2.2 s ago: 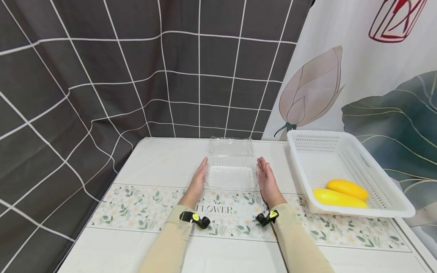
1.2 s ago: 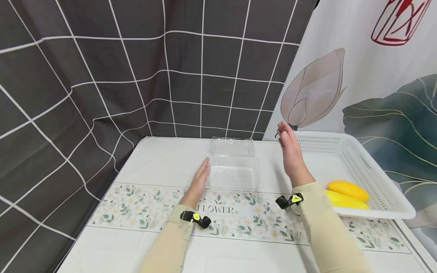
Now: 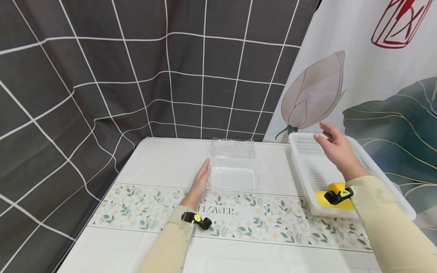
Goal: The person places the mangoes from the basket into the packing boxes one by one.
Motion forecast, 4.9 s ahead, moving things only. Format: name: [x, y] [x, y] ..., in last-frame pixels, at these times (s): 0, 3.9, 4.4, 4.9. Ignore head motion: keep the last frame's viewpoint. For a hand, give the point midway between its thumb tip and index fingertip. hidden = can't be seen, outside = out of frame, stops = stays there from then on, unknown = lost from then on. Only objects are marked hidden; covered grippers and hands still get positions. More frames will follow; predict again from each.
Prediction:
small orange-yellow mango: [338, 187] hidden [348, 180] [340, 172]

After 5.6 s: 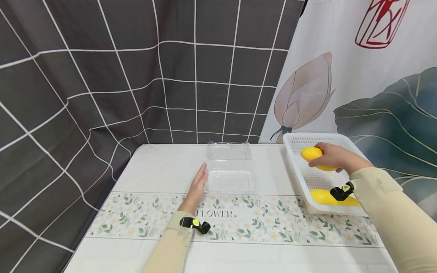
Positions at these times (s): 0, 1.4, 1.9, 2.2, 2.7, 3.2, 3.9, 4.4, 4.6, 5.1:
small orange-yellow mango: [319, 159] [280, 156] [267, 159] [258, 161] [248, 163] [242, 167] [237, 172] stops
right hand: [314, 159] [276, 156] [263, 160] [255, 161] [245, 164] [238, 168] [234, 173] stops

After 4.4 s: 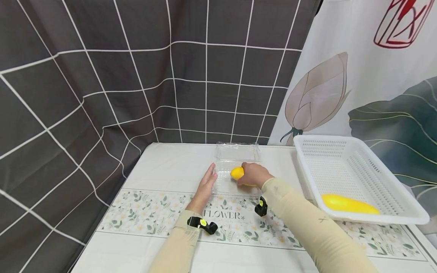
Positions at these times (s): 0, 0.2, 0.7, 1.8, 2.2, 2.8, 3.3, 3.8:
right hand: [243, 176] [243, 177] [243, 176] [245, 172] [246, 170] [254, 161] [275, 146] [298, 144]

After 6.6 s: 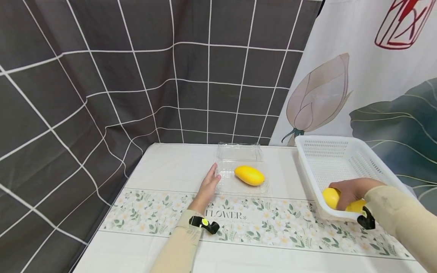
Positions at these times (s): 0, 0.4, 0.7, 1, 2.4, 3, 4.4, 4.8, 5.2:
large long yellow mango: hidden [343, 193] [339, 184] [334, 178] [298, 159] [275, 160] [254, 168] [248, 170] [241, 174]

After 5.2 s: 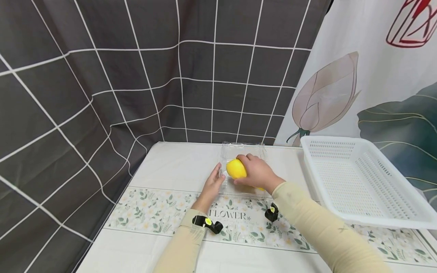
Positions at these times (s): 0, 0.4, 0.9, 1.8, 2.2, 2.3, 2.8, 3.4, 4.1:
large long yellow mango: [246, 174] [244, 180] [244, 181] [244, 183] stops
left hand: [224, 169] [224, 168] [225, 169] [224, 168] [224, 169] [224, 168] [224, 168] [223, 168] [218, 163]
right hand: [238, 171] [235, 176] [234, 179] [235, 170] [241, 169] [240, 170] [239, 176] [247, 167] [278, 164]

